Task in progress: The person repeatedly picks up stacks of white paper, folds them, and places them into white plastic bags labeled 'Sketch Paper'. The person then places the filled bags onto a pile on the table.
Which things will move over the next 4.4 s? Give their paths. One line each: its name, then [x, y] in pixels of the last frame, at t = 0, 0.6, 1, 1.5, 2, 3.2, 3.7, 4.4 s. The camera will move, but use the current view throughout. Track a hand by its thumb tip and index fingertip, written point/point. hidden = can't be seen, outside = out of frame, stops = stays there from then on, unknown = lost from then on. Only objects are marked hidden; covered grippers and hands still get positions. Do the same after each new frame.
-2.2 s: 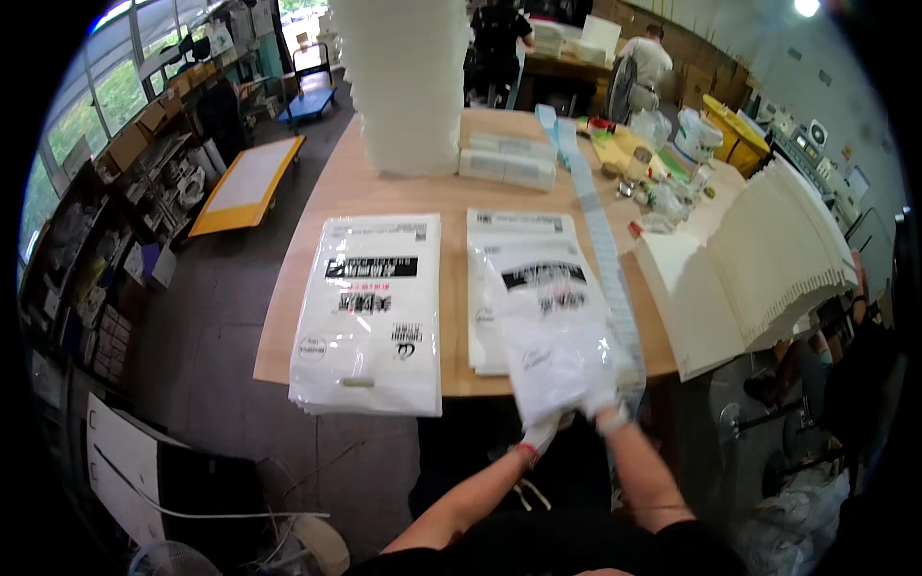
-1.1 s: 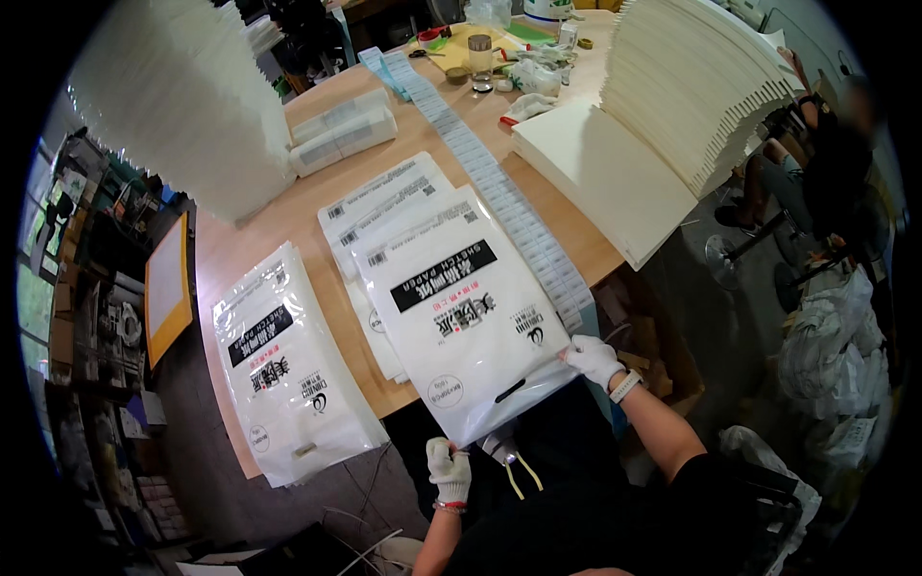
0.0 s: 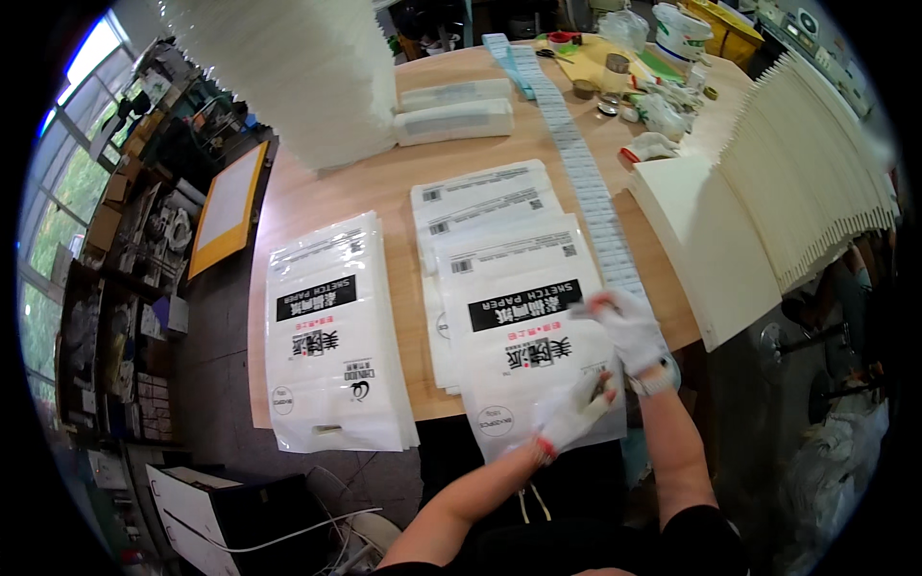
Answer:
white Sketch Paper plastic bag: [530, 334] [538, 340] [537, 338] [533, 344] [530, 354] [330, 329] stops
white Sketch Paper plastic bag: [487, 219] [487, 219] [487, 219] [487, 219] [487, 219] [487, 219] [487, 219] [512, 266]
thin stack of white paper: [703, 245] [703, 245] [703, 245] [703, 245] [703, 245] [709, 247] [673, 358] [660, 345]
small white sticker label: [579, 310] [474, 265] [474, 267] [469, 266] hidden hidden hidden hidden
left hand: [608, 392]/[605, 379] [479, 458]/[471, 450] [493, 453]/[486, 444] [504, 457]/[506, 453] [481, 440]/[494, 430] [451, 453]/[453, 449] [630, 414]/[633, 393] [528, 325]/[520, 326]
right hand: [599, 309]/[595, 309] [482, 256]/[482, 258] [481, 259]/[483, 259] [476, 265]/[481, 258] [606, 394]/[604, 386] [725, 336]/[733, 315] [692, 404]/[688, 405] [651, 417]/[658, 401]

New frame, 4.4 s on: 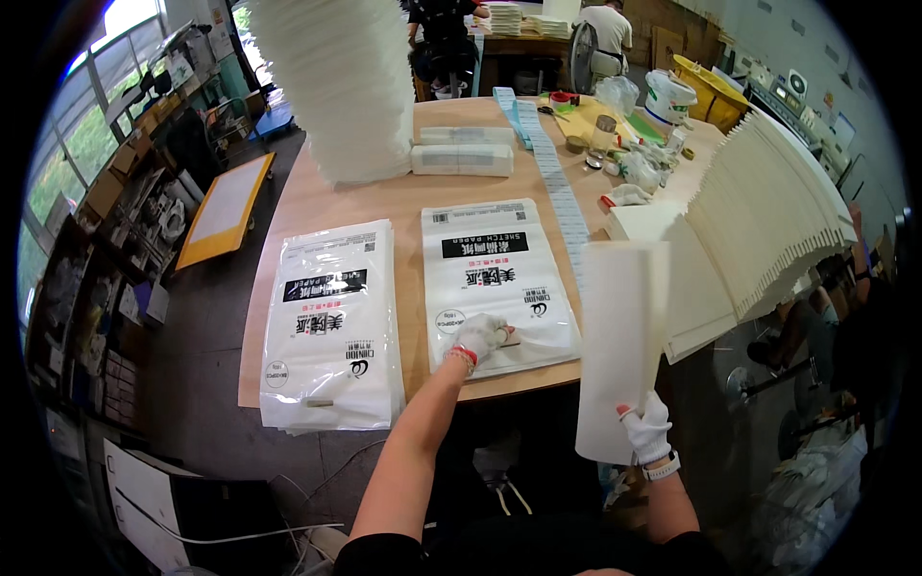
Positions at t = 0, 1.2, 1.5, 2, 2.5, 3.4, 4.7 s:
white Sketch Paper plastic bag: [494, 284] [543, 227] [542, 243] [530, 333] [515, 334] [513, 343] [517, 356]
thin stack of white paper: [622, 346] [563, 341] [575, 351] hidden hidden hidden hidden
long blue strip of labels: [559, 194] [559, 194] [559, 194] [559, 194] [559, 194] [575, 249] [569, 232]
small white sticker label: hidden hidden hidden hidden hidden [623, 375] [458, 277]
left hand: [507, 332]/[499, 334] [511, 341]/[503, 304] [535, 359]/[518, 327] [528, 425]/[528, 413] [473, 421]/[463, 414] [604, 382]/[602, 389] [458, 452]/[442, 440]
right hand: [618, 404]/[623, 392] [559, 292]/[565, 279] [567, 307]/[572, 290] [541, 410]/[540, 388] [514, 417]/[518, 395] [624, 386]/[628, 369] [469, 272]/[468, 275]

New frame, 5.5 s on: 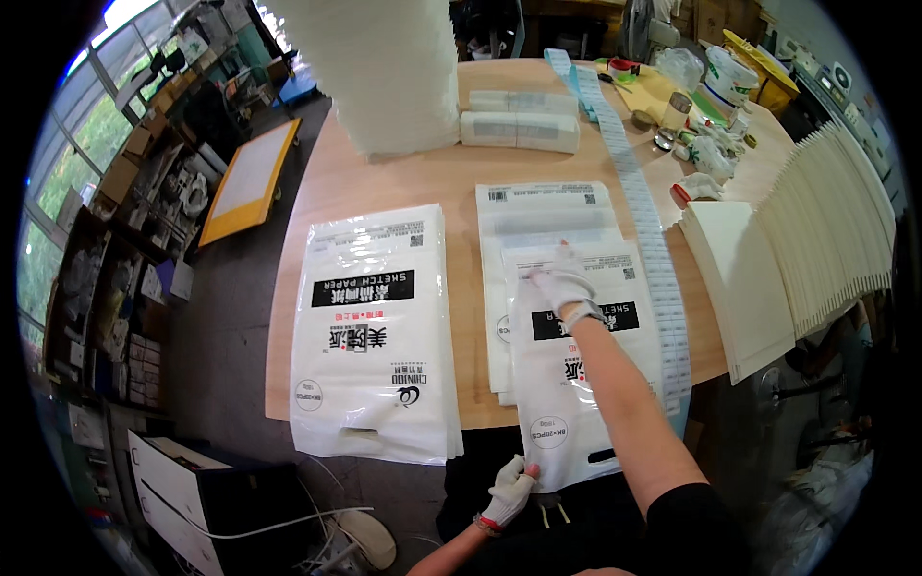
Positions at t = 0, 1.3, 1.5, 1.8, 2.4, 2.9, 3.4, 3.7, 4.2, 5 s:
white Sketch Paper plastic bag: [576, 360] [368, 329] stops
white Sketch Paper plastic bag: [545, 216] [545, 216] [545, 216] [545, 216] [545, 216] [555, 261] [590, 240] [639, 236] [608, 309] [568, 329]
thin stack of white paper: [738, 285] [738, 285] [738, 285] [745, 288] [700, 360] [624, 398] [611, 377] [640, 389] hidden hidden
left hand: [535, 464]/[535, 472] [392, 467]/[393, 462] [462, 464]/[460, 459] [644, 427]/[644, 421] [648, 458]/[661, 415] [581, 290]/[571, 295] [610, 346]/[613, 318] [593, 364]/[582, 330] [590, 416]/[596, 411] [523, 437]/[523, 429]
right hand: [546, 267]/[560, 250] [731, 366]/[743, 343] [737, 357]/[748, 329] [743, 353]/[743, 353] [668, 422]/[666, 409] [651, 455]/[661, 443] [605, 320]/[615, 306] [658, 335]/[668, 318] [605, 403]/[613, 385] [611, 436]/[632, 413]

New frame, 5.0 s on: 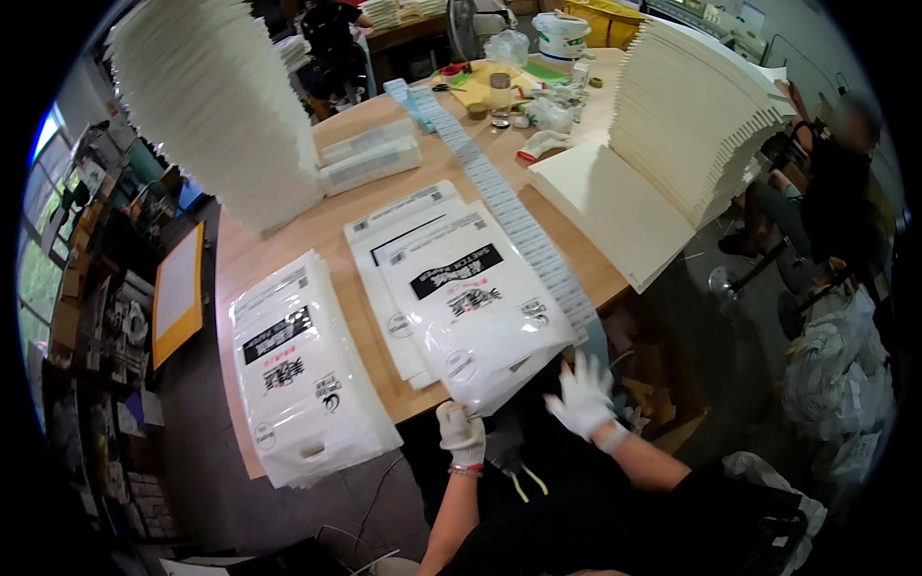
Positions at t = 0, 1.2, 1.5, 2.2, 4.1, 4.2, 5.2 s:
white Sketch Paper plastic bag: [475, 305] [485, 308] [500, 301] [482, 306] [480, 320] [475, 322] [308, 356]
thin stack of white paper: [611, 210] [611, 210] [611, 210] [611, 210] [611, 210] [611, 210] [630, 208]
long blue strip of labels: [504, 204] [536, 206] [537, 209] [527, 202] [517, 193] stops
left hand: [469, 410]/[463, 402] [603, 396]/[598, 397] [552, 380]/[554, 378] [593, 320]/[592, 325] [447, 394]/[452, 383] [444, 398]/[446, 385] [416, 458]/[415, 453]
right hand: [554, 385]/[567, 358] [549, 313]/[555, 308] [606, 315]/[616, 313] [621, 325]/[623, 320] [557, 343]/[556, 343] [555, 362]/[548, 362] [655, 287]/[654, 258]

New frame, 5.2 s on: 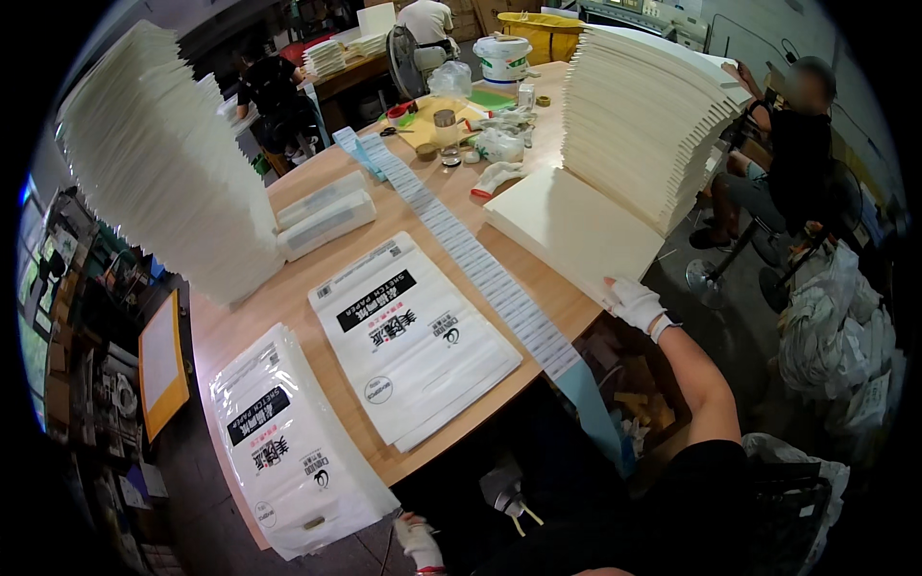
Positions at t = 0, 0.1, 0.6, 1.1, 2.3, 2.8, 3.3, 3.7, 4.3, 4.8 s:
white Sketch Paper plastic bag: [409, 334] [409, 334] [409, 334] [404, 333] [435, 269] [466, 288] [448, 360] [433, 377] [442, 391] [446, 395]
thin stack of white paper: [573, 233] [573, 236] [582, 342] [557, 332] [511, 363] hidden hidden hidden hidden hidden
left hand: [413, 519]/[411, 513] [449, 494]/[447, 488] [564, 395]/[563, 380] [465, 383]/[443, 369] [469, 400]/[442, 368] [517, 415]/[505, 416] [485, 461]/[494, 456] [447, 481]/[440, 480] [512, 440]/[507, 428] [553, 355]/[547, 359]
right hand: [613, 307]/[607, 279] [618, 300]/[614, 275] [622, 353]/[616, 355] [571, 373]/[571, 363] [485, 297]/[493, 277] [491, 331]/[494, 308] [492, 415]/[487, 397] [504, 437]/[508, 405] [577, 347]/[575, 346] [585, 345]/[579, 342]

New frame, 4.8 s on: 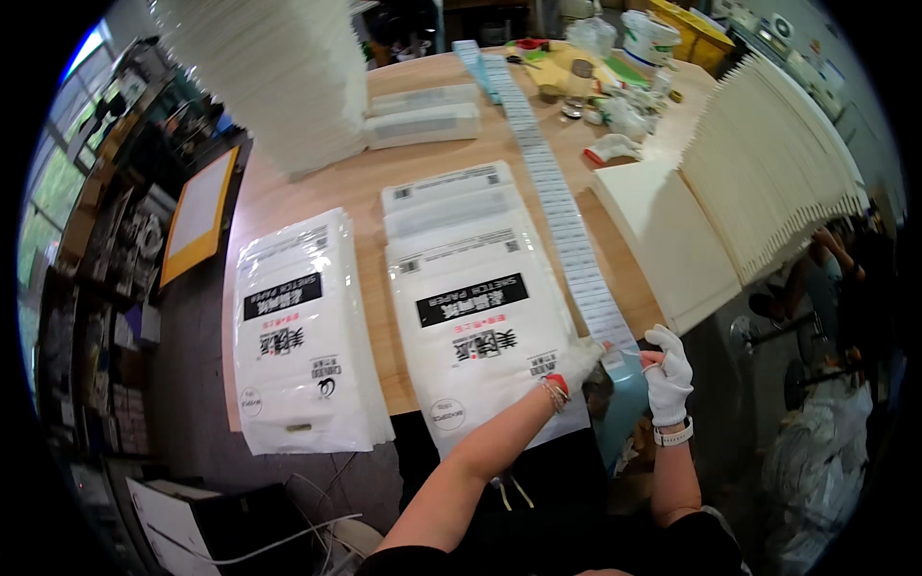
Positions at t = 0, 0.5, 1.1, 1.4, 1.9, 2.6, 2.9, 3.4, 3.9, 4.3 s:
white Sketch Paper plastic bag: [487, 343] [492, 339] [493, 334] [495, 335] [438, 326] [301, 324] stops
white Sketch Paper plastic bag: [449, 206] [449, 206] [449, 206] [449, 206] [449, 206] [449, 206] [449, 206] [449, 206] [449, 206] [466, 249]
thin stack of white paper: [664, 242] [664, 242] [664, 242] [664, 242] [664, 242] [664, 242] [673, 245] [641, 330] [614, 326] [545, 375]
small white sticker label: [631, 356] [422, 265] [424, 266] [431, 259] hidden hidden hidden hidden hidden hidden
left hand: [607, 349]/[598, 350] [441, 449]/[424, 438] [458, 445]/[446, 439] [456, 443]/[455, 447] [373, 435]/[367, 425] [295, 460]/[293, 454] [423, 451]/[420, 448] [600, 377]/[605, 361] [536, 367]/[529, 346] [493, 267]/[488, 275]
right hand: [646, 358]/[644, 352] [432, 259]/[433, 259] [428, 259]/[431, 260] [435, 258]/[446, 233] [516, 387]/[510, 381] [601, 331]/[601, 327] [685, 314]/[692, 291] [661, 373]/[659, 378] [606, 377]/[611, 365] [583, 416]/[595, 404]

